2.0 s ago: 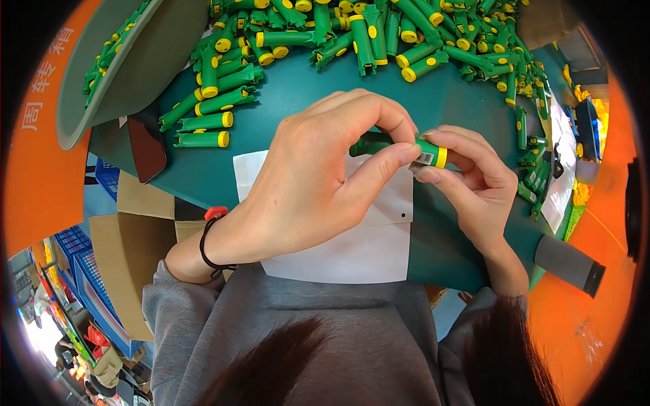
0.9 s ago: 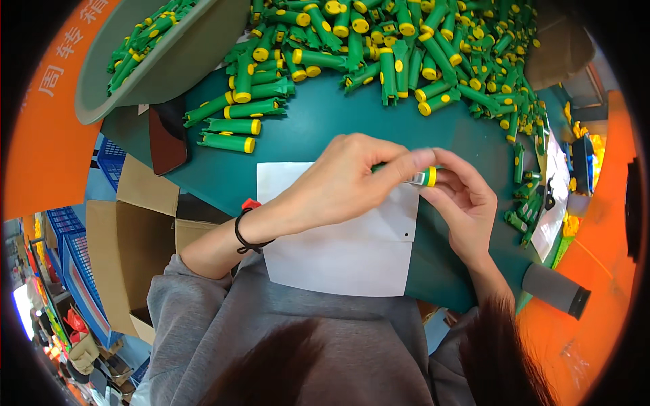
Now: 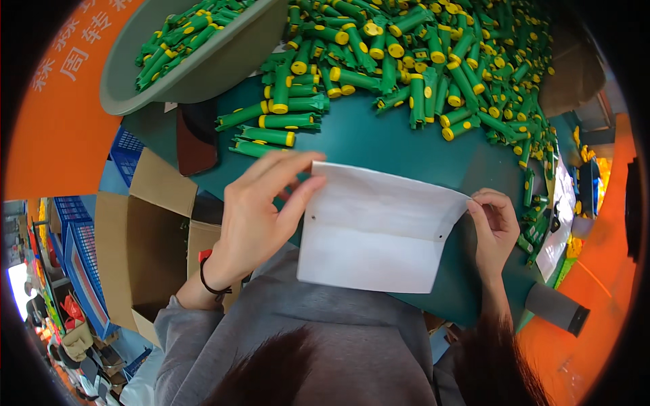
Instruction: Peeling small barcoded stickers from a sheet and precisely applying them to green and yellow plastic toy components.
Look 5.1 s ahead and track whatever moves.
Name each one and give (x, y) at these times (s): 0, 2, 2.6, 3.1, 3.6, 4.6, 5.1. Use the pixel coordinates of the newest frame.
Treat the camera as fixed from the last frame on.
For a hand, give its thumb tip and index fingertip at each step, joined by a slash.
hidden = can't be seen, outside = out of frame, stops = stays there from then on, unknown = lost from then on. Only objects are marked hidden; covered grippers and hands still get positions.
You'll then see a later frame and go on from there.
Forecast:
white barcode sticker sheet: (374, 227) (404, 208) (391, 224) (394, 247) (386, 247) (383, 249) (380, 245)
left hand: (321, 191)/(317, 165) (350, 183)/(349, 124) (338, 202)/(337, 159) (379, 214)/(378, 182) (362, 219)/(372, 190) (352, 203)/(356, 185) (355, 197)/(369, 173)
right hand: (470, 206)/(477, 200) (475, 200)/(477, 177) (452, 222)/(456, 204) (455, 218)/(457, 217) (452, 215)/(455, 215) (440, 217)/(443, 200) (397, 205)/(394, 185)

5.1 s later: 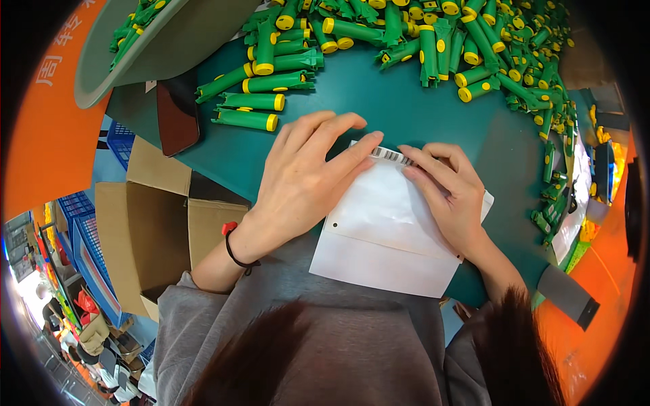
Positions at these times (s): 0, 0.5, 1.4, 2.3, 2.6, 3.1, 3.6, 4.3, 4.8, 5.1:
green toy tube with yellow cap: (479, 88) (479, 88) (479, 88) (479, 88) (479, 88) (479, 88) (479, 88) (482, 101) (447, 174) (451, 174)
small barcode sticker: hidden hidden hidden hidden hidden hidden hidden (371, 148) (469, 185) (468, 187)
left hand: (362, 165)/(377, 138) (349, 161)/(370, 142) (348, 165)/(372, 142) (350, 161)/(372, 142) (351, 162)/(371, 141) (350, 160)/(369, 138) (355, 155)/(362, 142) (357, 150)/(358, 141) (448, 181)/(448, 170) (449, 181)/(448, 171)
right hand: (410, 174)/(407, 151) (409, 176)/(401, 152) (432, 185)/(434, 160) (455, 201)/(462, 181) (463, 204)/(475, 183) (471, 207)/(488, 186) (473, 203)/(489, 178) (491, 111)/(485, 88) (451, 196)/(461, 156) (447, 195)/(463, 159)

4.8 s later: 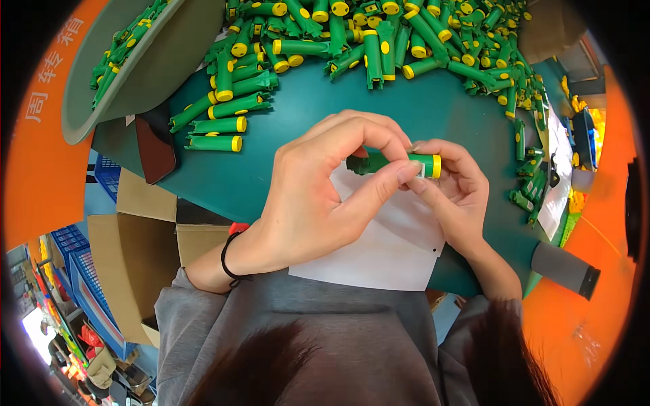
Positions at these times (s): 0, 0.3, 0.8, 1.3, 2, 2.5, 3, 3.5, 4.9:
green toy tube with yellow cap: (394, 163) (399, 163) (399, 164) (386, 171) (416, 205) (87, 45) hidden hidden hidden
green toy tube with yellow cap: (422, 66) (422, 66) (422, 66) (422, 66) (422, 66) (422, 66) (422, 66) (422, 66) (385, 169)
small barcode sticker: (419, 170) (420, 172) (418, 170) (405, 175) (427, 212) (88, 45) hidden hidden hidden
small barcode sticker: (344, 155) (344, 155) (344, 155) (344, 155) (344, 155) (344, 155) (346, 157) (346, 157) (418, 176)
left hand: (398, 170)/(395, 159) (400, 170)/(396, 160) (399, 169)/(397, 159) (411, 179)/(396, 163) (407, 221)/(422, 200) (84, 66)/(97, 55) (338, 162)/(340, 147) (334, 162)/(334, 154) (401, 182)/(398, 169)
right hand: (410, 186)/(413, 146) (407, 186)/(417, 148) (405, 189)/(416, 148) (407, 194)/(410, 158) (488, 133)/(398, 93) (402, 167)/(407, 123) (374, 184)/(375, 156) (379, 180)/(377, 149) (414, 189)/(416, 150)

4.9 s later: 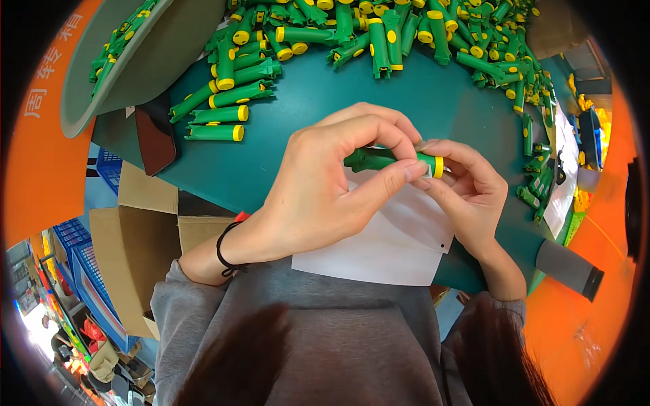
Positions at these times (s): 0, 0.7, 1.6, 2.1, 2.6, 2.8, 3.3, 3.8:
green toy tube with yellow cap: (392, 161) (391, 167) (408, 168) (430, 203) hidden hidden hidden hidden
green toy tube with yellow cap: (393, 41) (393, 41) (393, 41) (393, 41) (393, 41) (393, 41) (393, 41) (387, 110)
small barcode sticker: (366, 149) (366, 149) (366, 149) (366, 149) (366, 149) (368, 151) (359, 134) hidden
left hand: (409, 175)/(405, 162) (399, 171)/(397, 158) (409, 177)/(407, 180) (429, 217)/(445, 199) (321, 131)/(330, 108) (353, 154)/(355, 144) (345, 142)/(345, 131) (356, 124)/(309, 25)
right hand: (421, 183)/(424, 143) (415, 185)/(417, 147) (416, 191)/(421, 150) (507, 141)/(405, 94) (383, 177)/(388, 148) (382, 177)/(387, 148) (394, 53)/(401, 52) (399, 126)/(402, 102)

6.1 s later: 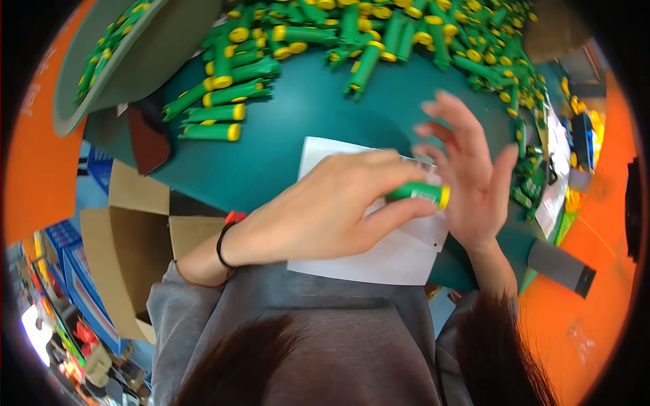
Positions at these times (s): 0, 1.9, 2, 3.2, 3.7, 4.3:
green toy tube with yellow cap: (364, 69) (364, 69) (364, 69) (363, 129) (410, 171) (421, 186)
small barcode sticker: hidden (376, 159) (375, 159) (362, 72) (411, 113) (424, 131)
left hand: (413, 203)/(421, 185) (356, 165)/(362, 156) (357, 164)/(362, 155) (349, 138)/(348, 75) (396, 184)/(387, 103) (424, 199)/(406, 117)
right hand: (492, 155)/(431, 107) (393, 180)/(404, 156) (393, 181)/(404, 157) (396, 156)/(392, 125) (511, 107)/(440, 75) (517, 112)/(450, 74)

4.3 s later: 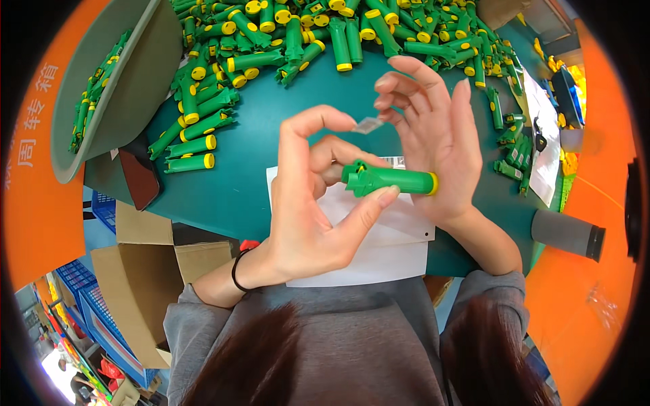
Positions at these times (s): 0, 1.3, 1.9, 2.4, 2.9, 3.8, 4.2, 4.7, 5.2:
green toy tube with yellow cap: (390, 180) (347, 164) (345, 171) (346, 171) hidden hidden hidden hidden hidden
green toy tube with yellow cap: (340, 46) (340, 46) (340, 46) (340, 46) (340, 46) (340, 46) (340, 42) (344, 75) (343, 154)
small barcode sticker: (368, 125) (326, 88) (366, 175) (364, 174) hidden hidden hidden hidden hidden
small barcode sticker: (365, 162) (365, 162) (365, 162) (365, 162) (365, 162) (364, 165) (349, 145) (346, 132) (382, 161)
left hand: (385, 191)/(345, 116) (344, 175)/(294, 89) (346, 174)/(340, 166) (351, 170)/(343, 163) (272, 122)/(278, 122) (345, 173)/(346, 165) (333, 148)/(321, 140) (320, 136)/(308, 129) (353, 165)/(346, 151)
right hand: (469, 81)/(391, 63) (391, 179)/(375, 139) (382, 185)/(371, 144) (381, 185)/(370, 148) (380, 186)/(374, 142) (375, 183)/(376, 156) (337, 65)/(362, 54) (371, 89)/(373, 71) (390, 172)/(382, 136)

